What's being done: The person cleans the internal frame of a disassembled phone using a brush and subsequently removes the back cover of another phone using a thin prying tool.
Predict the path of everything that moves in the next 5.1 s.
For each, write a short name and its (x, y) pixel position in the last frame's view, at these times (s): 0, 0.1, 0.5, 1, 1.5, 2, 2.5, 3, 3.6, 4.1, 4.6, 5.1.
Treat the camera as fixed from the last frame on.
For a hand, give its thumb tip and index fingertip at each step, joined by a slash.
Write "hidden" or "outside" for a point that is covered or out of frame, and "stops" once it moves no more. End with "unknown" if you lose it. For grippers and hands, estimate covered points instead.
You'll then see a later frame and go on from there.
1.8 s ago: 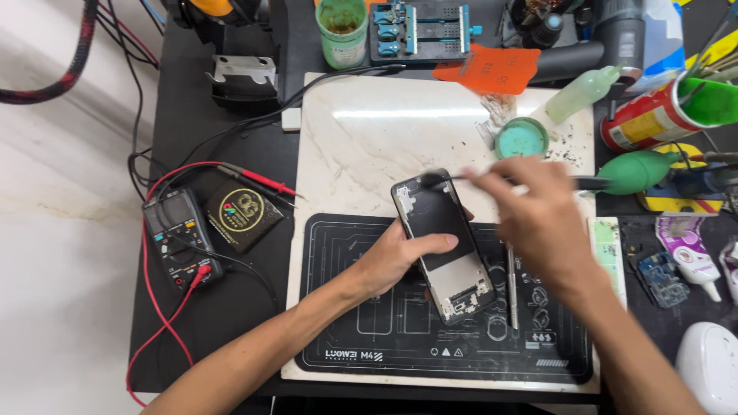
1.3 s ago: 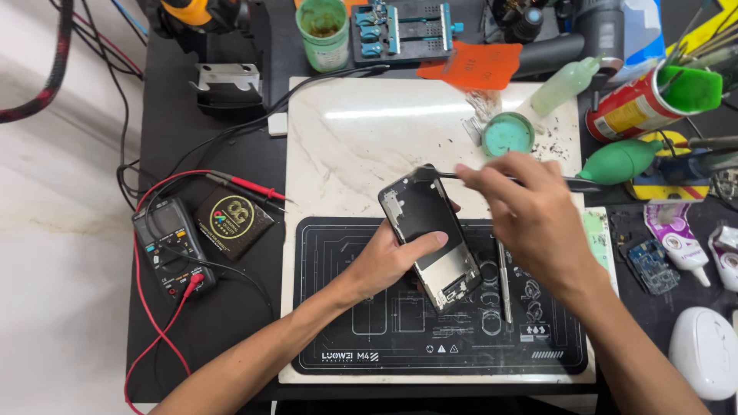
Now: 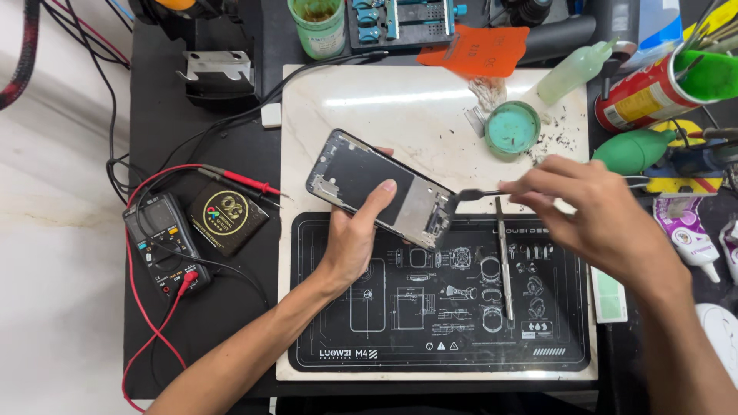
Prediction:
disassembled phone frame: (382, 189) (384, 192) (386, 193) (400, 209) (400, 209) (412, 221) (413, 223) (413, 220) (415, 229) (411, 255) stops
black toothbrush: (551, 188) (546, 218) (531, 229) (576, 192) (569, 216) (528, 224) (488, 233) (523, 215) (542, 191) (539, 174) (486, 205) (474, 205)
left hand: (390, 187)/(387, 155) (392, 187)/(391, 157) (393, 189)/(393, 159) (403, 199)/(411, 173) (403, 197)/(413, 173) (423, 220)/(431, 191) (432, 232)/(436, 200) (423, 220)/(428, 193) (425, 224)/(434, 195) (405, 237)/(455, 252) (376, 175)/(448, 217) (387, 187)/(449, 227)
right hand: (520, 199)/(506, 189) (521, 214)/(498, 215) (510, 244)/(494, 240) (546, 209)/(538, 193) (534, 250)/(526, 232) (473, 234)/(486, 216) (462, 240)/(470, 224) (501, 219)/(515, 210) (506, 199)/(518, 177) (529, 181)/(522, 148) (491, 222)/(473, 180) (476, 222)/(460, 189)

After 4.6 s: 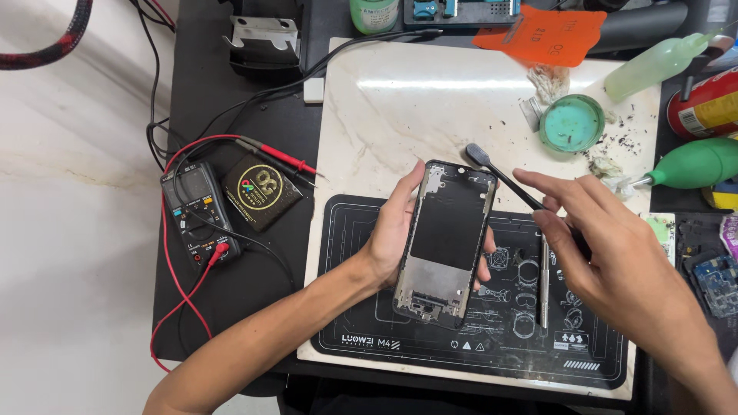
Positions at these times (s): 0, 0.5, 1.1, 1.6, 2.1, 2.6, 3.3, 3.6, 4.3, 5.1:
disassembled phone frame: (445, 243) (447, 247) (446, 248) (445, 245) (446, 252) (444, 302) (440, 308) (442, 302) (443, 302) (451, 272)
black toothbrush: (536, 205) (525, 204) (520, 296) (537, 199) (554, 189) (518, 204) (501, 207) (517, 201) (497, 205) (552, 207)
left hand: (417, 161)/(492, 213) (428, 176)/(491, 224) (427, 177)/(500, 200) (430, 177)/(508, 202) (440, 177)/(493, 236) (462, 200)/(493, 308) (464, 206)/(488, 315) (464, 201)/(487, 316) (463, 201)/(490, 306) (429, 182)/(502, 257)
right hand: (540, 224)/(524, 176) (525, 222)/(511, 185) (504, 304)/(460, 277) (539, 222)/(528, 174) (529, 212)/(529, 179) (501, 245)/(491, 240) (473, 251)/(490, 266) (495, 229)/(486, 236) (475, 239)/(482, 247) (544, 233)/(550, 195)

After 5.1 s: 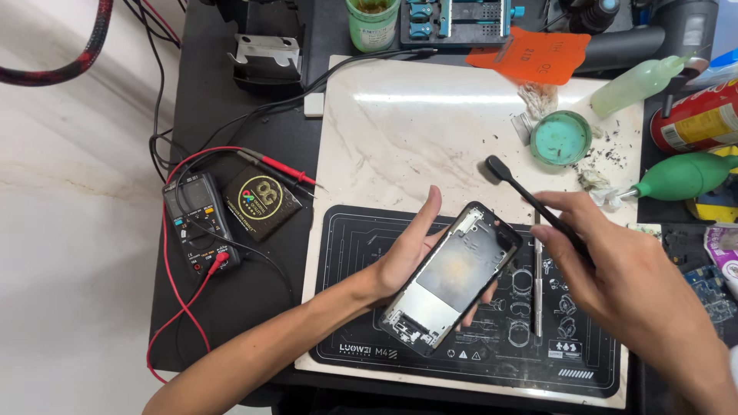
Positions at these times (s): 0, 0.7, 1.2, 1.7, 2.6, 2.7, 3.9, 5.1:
disassembled phone frame: (452, 278) (457, 291) (454, 300) (455, 299) (426, 213) (419, 208) (375, 191) (383, 200)
black toothbrush: (548, 214) (549, 214) (523, 226) (517, 220) (559, 194) (544, 201) (499, 296) (584, 203)
left hand: (430, 190)/(501, 263) (450, 214)/(504, 268) (469, 237)/(500, 269) (462, 230)/(494, 277) (374, 142)/(461, 188) (364, 140)/(453, 179) (310, 142)/(406, 129) (315, 146)/(403, 148)
right hand: (541, 240)/(546, 203) (517, 239)/(503, 228) (493, 272)/(509, 273) (488, 260)/(498, 264) (547, 207)/(532, 218) (544, 217)/(522, 210) (495, 316)/(449, 286) (603, 225)/(564, 195)

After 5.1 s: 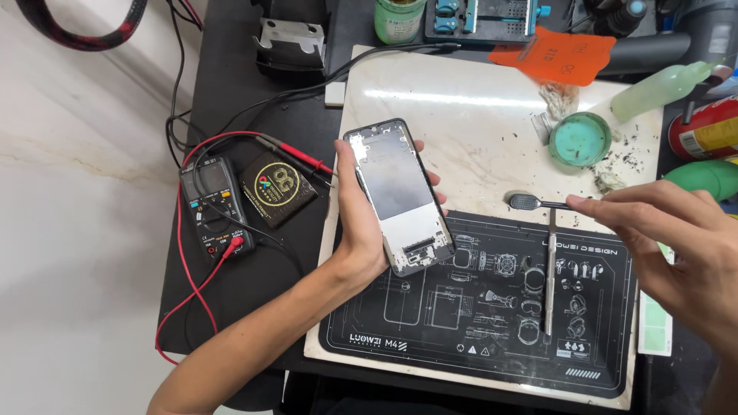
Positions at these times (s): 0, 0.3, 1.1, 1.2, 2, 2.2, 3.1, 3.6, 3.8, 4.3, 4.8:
disassembled phone frame: (399, 197) (402, 200) (451, 251) (447, 250) (444, 246) (445, 246) (446, 245) (445, 246) (445, 250) (450, 248) (466, 255)
black toothbrush: (600, 209) (583, 220) (603, 184) (552, 205) (647, 179) (610, 190) outside (618, 274) (616, 268) (626, 274) (626, 274)
left hand: (335, 140)/(421, 146) (339, 145)/(423, 152) (421, 178)/(495, 218) (418, 178)/(495, 216) (417, 168)/(492, 217) (417, 166)/(494, 216) (417, 165)/(493, 212) (423, 180)/(490, 207) (426, 185)/(491, 211) (429, 182)/(498, 211) (455, 185)/(511, 216)
right hand: (617, 232)/(580, 200) (599, 243)/(563, 216) (589, 208)/(559, 185) (567, 241)/(528, 207) (652, 198)/(623, 162) (613, 207)/(586, 176) outside (615, 276)/(637, 269) (631, 265)/(648, 269) (548, 300)/(556, 283) (623, 349)/(627, 327)

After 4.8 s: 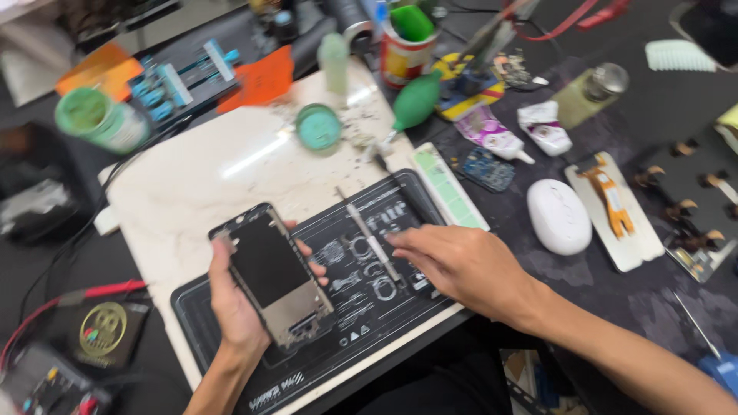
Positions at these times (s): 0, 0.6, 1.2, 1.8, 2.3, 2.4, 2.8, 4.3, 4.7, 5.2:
disassembled phone frame: (272, 278) (372, 237) (460, 235) (585, 216) (616, 188) (614, 191) stops
blue circuit board: (487, 169) (487, 169) (487, 169) (487, 169) (487, 169) (487, 169) (487, 169) (557, 169) (603, 179) (602, 162)
white phone panel with orange flex cable: (615, 211) (622, 203) (632, 187) (641, 162) hidden hidden hidden hidden hidden hidden
left hand: (212, 238)/(293, 225) (392, 192)/(405, 196) (483, 191)/(481, 195) (578, 210)/(577, 182) (498, 128)/(514, 101) (489, 116)/(505, 92) (483, 129)/(504, 119) (480, 137)/(498, 131) (476, 134)/(496, 127) (465, 109)/(486, 99)
right hand: (402, 262)/(399, 244) (623, 216)/(654, 181) (625, 210)/(664, 164) (598, 257)/(658, 184) (604, 214)/(670, 161) (600, 216)/(666, 159) (596, 216)/(646, 156) (575, 202)/(603, 166) (609, 204)/(647, 172) (608, 184)/(621, 166)

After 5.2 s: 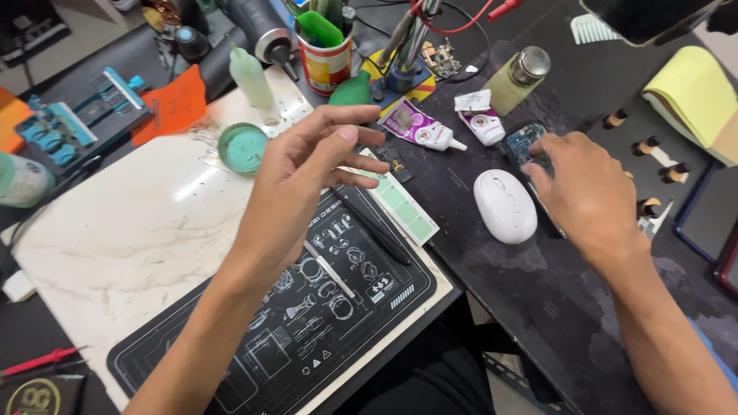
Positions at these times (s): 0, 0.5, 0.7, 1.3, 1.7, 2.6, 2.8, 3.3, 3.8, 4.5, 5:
small black phone component: (394, 163) (394, 163) (393, 168) (492, 162) (549, 172) (549, 172) (549, 172) (549, 172) (549, 172) (549, 172) hidden
blue smartphone: (708, 213) (708, 213) (708, 213) (708, 213) (708, 213) (708, 213) (708, 213) (709, 221) (706, 235) outside (408, 200)
left hand: (349, 130)/(376, 113) (335, 131)/(364, 114) (325, 130)/(357, 110) (320, 128)/(349, 107) (424, 188)/(432, 172) outside/(726, 255) outside/(677, 230) outside/(673, 233) (732, 289)/(666, 241) outside/(714, 214) (417, 260)/(462, 181)
right hand: (528, 172)/(538, 152) (439, 189)/(441, 172) (395, 184)/(409, 164) (473, 167)/(485, 158) (591, 171)/(593, 162) outside outside outside outside outside (549, 240)/(518, 214)

